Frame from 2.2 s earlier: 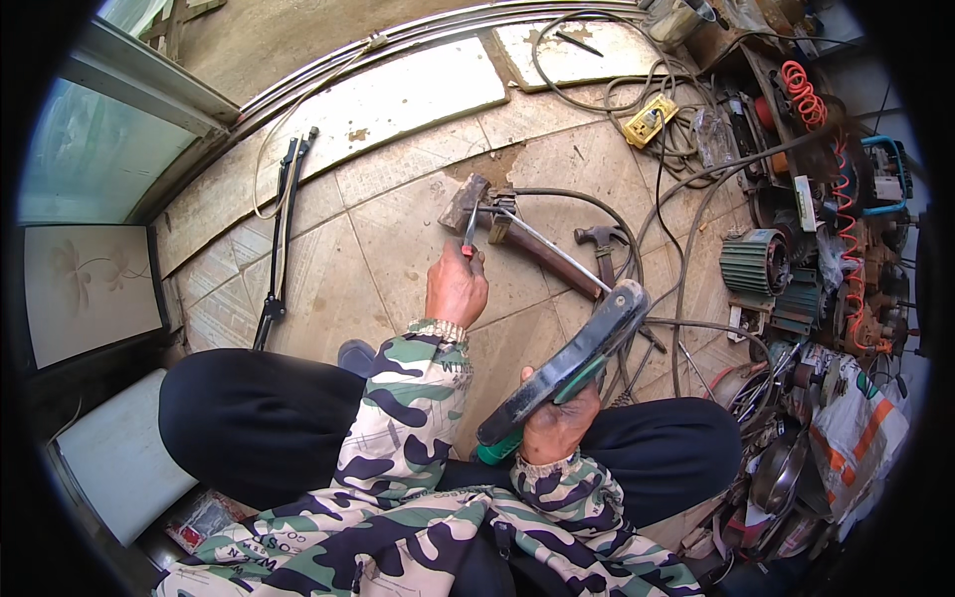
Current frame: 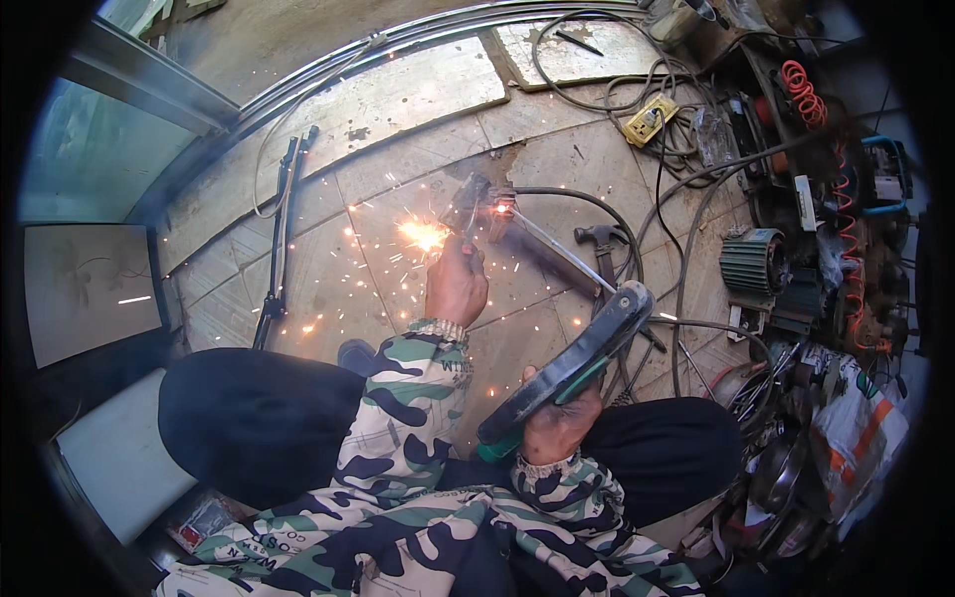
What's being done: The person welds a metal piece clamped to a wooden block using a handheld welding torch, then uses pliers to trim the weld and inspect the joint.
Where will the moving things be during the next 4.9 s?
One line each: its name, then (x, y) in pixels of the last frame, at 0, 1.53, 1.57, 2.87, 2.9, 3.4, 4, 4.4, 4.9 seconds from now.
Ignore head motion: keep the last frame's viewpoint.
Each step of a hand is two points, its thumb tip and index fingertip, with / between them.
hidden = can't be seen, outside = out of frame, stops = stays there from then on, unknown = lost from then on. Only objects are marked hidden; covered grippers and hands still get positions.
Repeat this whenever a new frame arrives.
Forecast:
left hand: (472, 246)/(470, 249) (480, 249)/(471, 251) (479, 249)/(470, 251) (481, 250)/(473, 252) (480, 249)/(472, 252) (476, 252)/(467, 253) (484, 266)/(474, 259) (479, 249)/(469, 247) (479, 251)/(469, 251)

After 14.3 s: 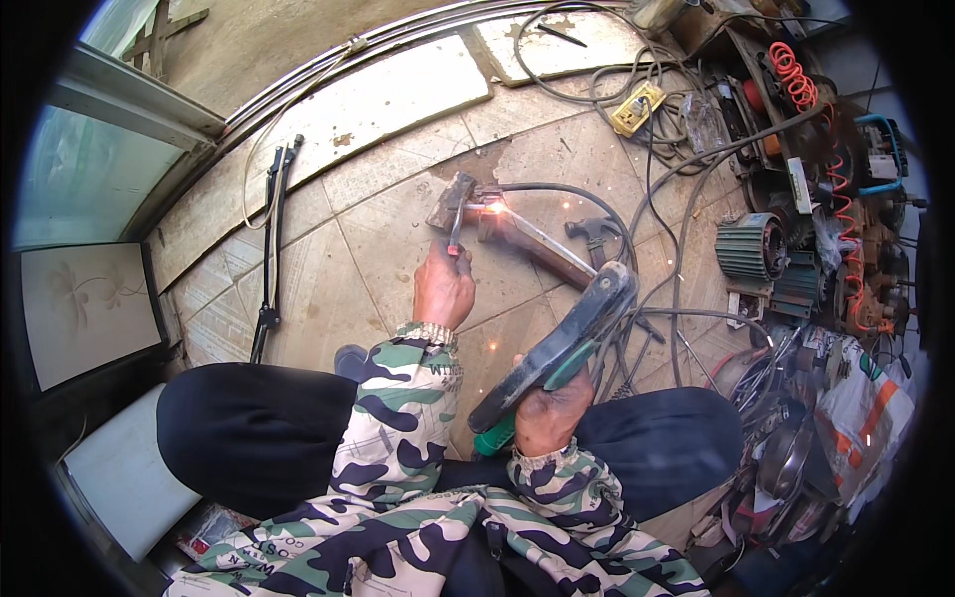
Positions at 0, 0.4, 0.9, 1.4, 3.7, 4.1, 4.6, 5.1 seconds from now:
right hand: (525, 365)/(540, 352) (522, 363)/(541, 352) (519, 357)/(540, 344) (526, 359)/(545, 357) (521, 359)/(540, 354) (522, 359)/(542, 351) (515, 385)/(539, 350) (522, 364)/(545, 353)

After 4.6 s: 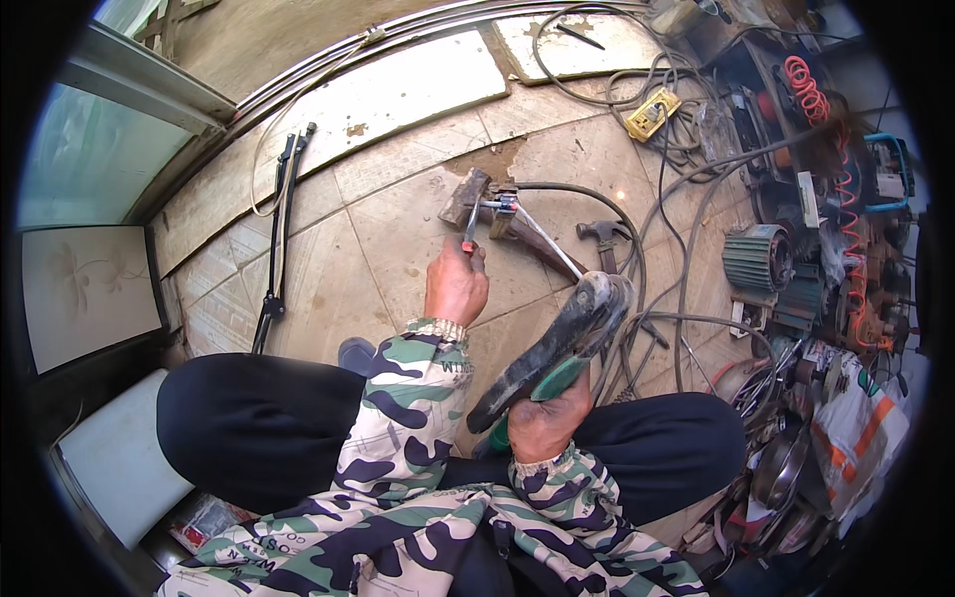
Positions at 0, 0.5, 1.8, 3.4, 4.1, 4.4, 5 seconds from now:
black and green welding electrode holder: (555, 354) (569, 356) (567, 351) (577, 354) (574, 353) (570, 357) (554, 363)
right hand: (527, 386)/(551, 351) (535, 365)/(558, 355) (541, 387)/(552, 348) (537, 358)/(556, 355) (535, 358)/(556, 355) (527, 363)/(557, 355) (515, 369)/(564, 353)

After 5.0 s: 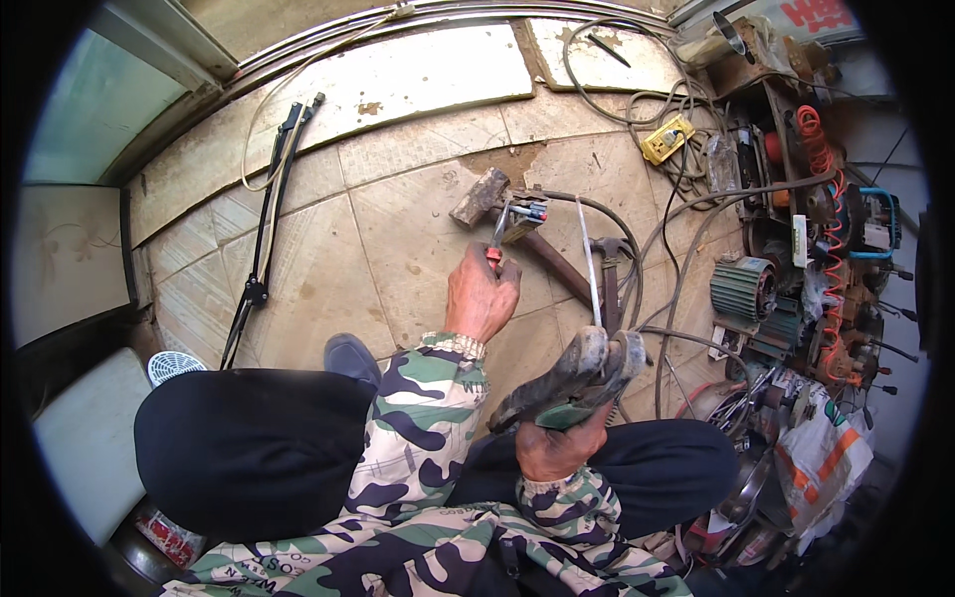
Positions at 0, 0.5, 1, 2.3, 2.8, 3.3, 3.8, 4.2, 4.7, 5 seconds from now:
black and green welding electrode holder: (575, 382) (592, 382) (601, 391) (579, 372) (577, 371) (578, 371) (588, 375) (582, 372) (594, 374) (598, 373)
red-handled pliers: (497, 242) (513, 244) (536, 256) (539, 259) (536, 258) (535, 260) (535, 258) stops
small metal workpiece: (527, 212) (539, 214) (563, 224) (566, 229) (564, 228) (563, 230) (562, 231) (563, 231) (560, 225) (559, 222)
left hand: (511, 262)/(490, 260) (520, 269)/(505, 265) (540, 267)/(525, 264) (537, 272)/(526, 265) (535, 273)/(524, 265) (538, 275)/(532, 260) (535, 270)/(523, 258) stops
right hand: (534, 386)/(585, 373) (568, 405)/(610, 381) (561, 407)/(596, 385) (549, 401)/(584, 371) (548, 400)/(581, 370) (543, 399)/(578, 376) (548, 397)/(589, 376) (541, 400)/(583, 376) (549, 401)/(587, 370) (552, 400)/(588, 370)

